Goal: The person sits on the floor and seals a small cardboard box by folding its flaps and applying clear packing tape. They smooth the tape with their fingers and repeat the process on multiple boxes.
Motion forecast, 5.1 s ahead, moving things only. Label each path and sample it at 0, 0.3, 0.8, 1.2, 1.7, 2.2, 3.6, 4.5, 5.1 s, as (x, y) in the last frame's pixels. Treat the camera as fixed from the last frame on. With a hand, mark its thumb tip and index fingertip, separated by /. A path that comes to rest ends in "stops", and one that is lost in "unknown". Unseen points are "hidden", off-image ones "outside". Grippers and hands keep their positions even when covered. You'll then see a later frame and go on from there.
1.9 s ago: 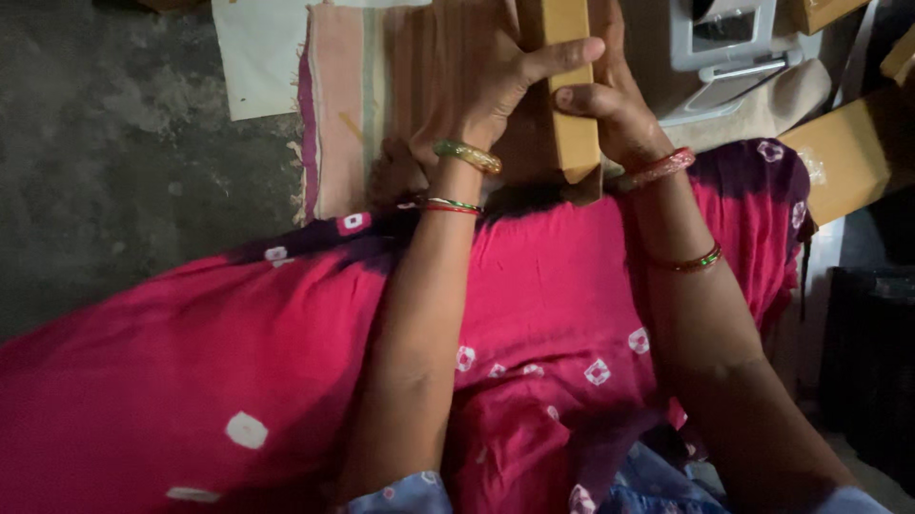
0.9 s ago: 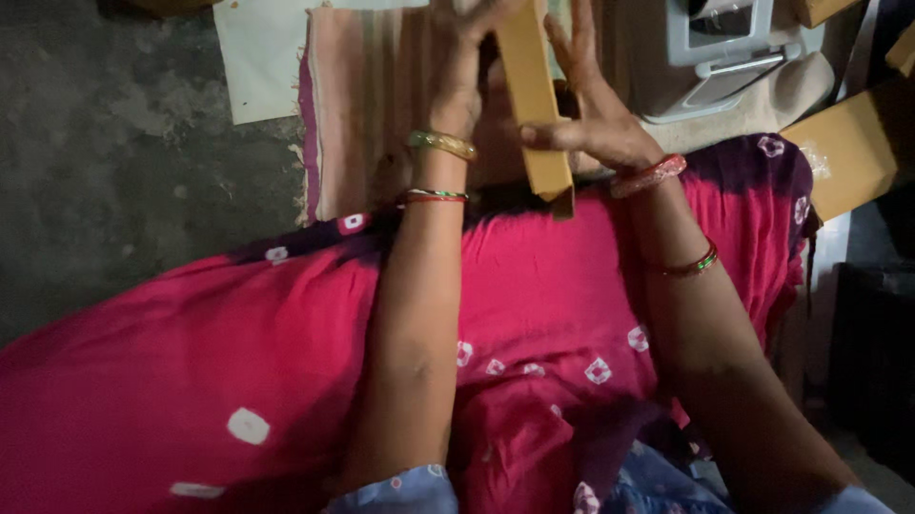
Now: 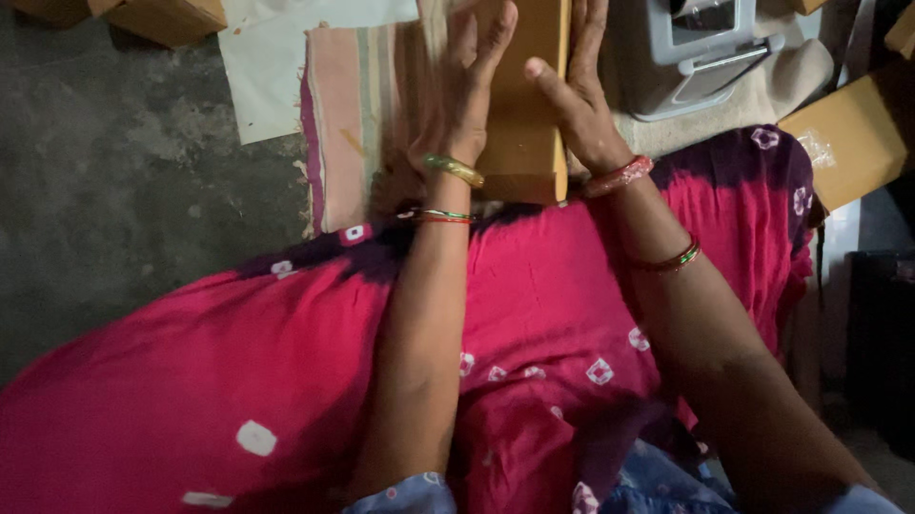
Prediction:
small brown cardboard box: (523, 86) (523, 90) (507, 77) (529, 25) (551, 47) (556, 52) (534, 54) (534, 70) (542, 72)
left hand: (502, 26)/outside (555, 54)/(531, 1) (537, 18)/outside (535, 3)/outside (530, 16)/outside (498, 20)/(495, 20) outside outside (522, 4)/outside
right hand: (531, 73)/outside (499, 123)/(591, 1) (508, 90)/outside (562, 70)/outside (622, 17)/outside (639, 27)/(635, 1) outside outside outside

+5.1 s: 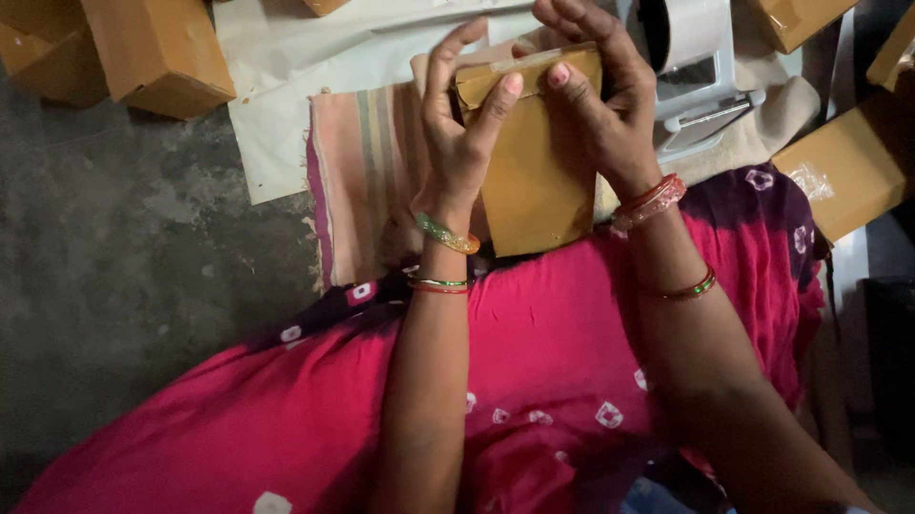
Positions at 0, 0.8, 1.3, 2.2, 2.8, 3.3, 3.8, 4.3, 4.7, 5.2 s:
small brown cardboard box: (535, 143) (522, 129) (531, 132) (547, 142) (549, 145) (550, 143) (549, 148) (551, 149) (548, 148) (557, 148)
left hand: (511, 84)/(491, 41) (491, 69)/(477, 50) (509, 78)/(504, 61) (541, 112)/(541, 88) (542, 96)/(536, 99) (532, 89)/(531, 67) (520, 103)/(505, 54) (552, 107)/(515, 62) (533, 98)/(509, 65) (531, 107)/(513, 60)
right hand: (557, 72)/outside (572, 96)/outside (555, 81)/outside (573, 104)/(572, 36) (548, 97)/(558, 85) (578, 74)/(589, 62) (560, 108)/(566, 101) (557, 109)/(579, 99) (571, 92)/(625, 28) (553, 99)/(551, 62)

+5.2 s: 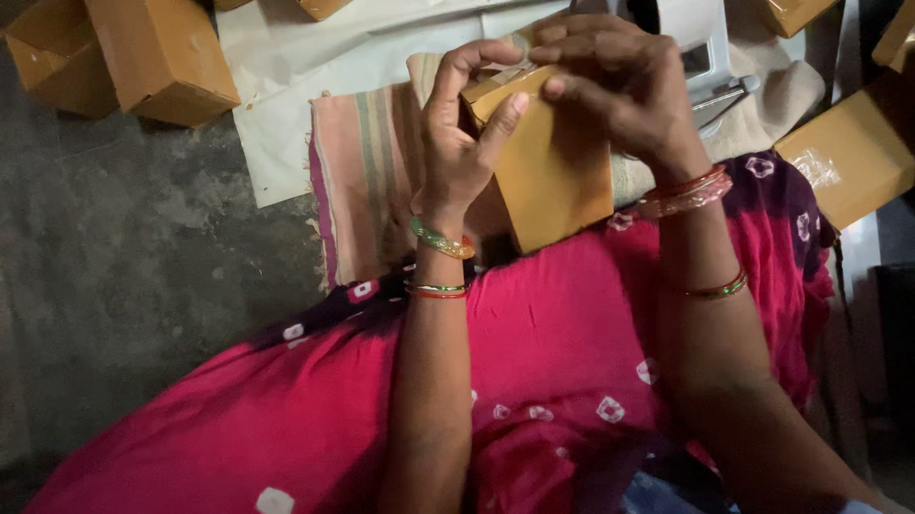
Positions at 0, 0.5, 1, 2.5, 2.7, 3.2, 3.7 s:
small brown cardboard box: (549, 140) (522, 138) (547, 89) (521, 97) (525, 97) (524, 107) (539, 113)
left hand: (522, 99)/(501, 52) (442, 71)/(408, 6) (527, 134)/(498, 71) (476, 73)/(427, 24) (467, 88)/(418, 32) (458, 89)/(449, 43) (479, 106)/(472, 52)
right hand: (544, 90)/(540, 52) (554, 60)/(569, 39) (639, 2)/outside (552, 84)/(599, 13) (568, 69)/outside (555, 94)/(578, 39) (607, 70)/(617, 34)

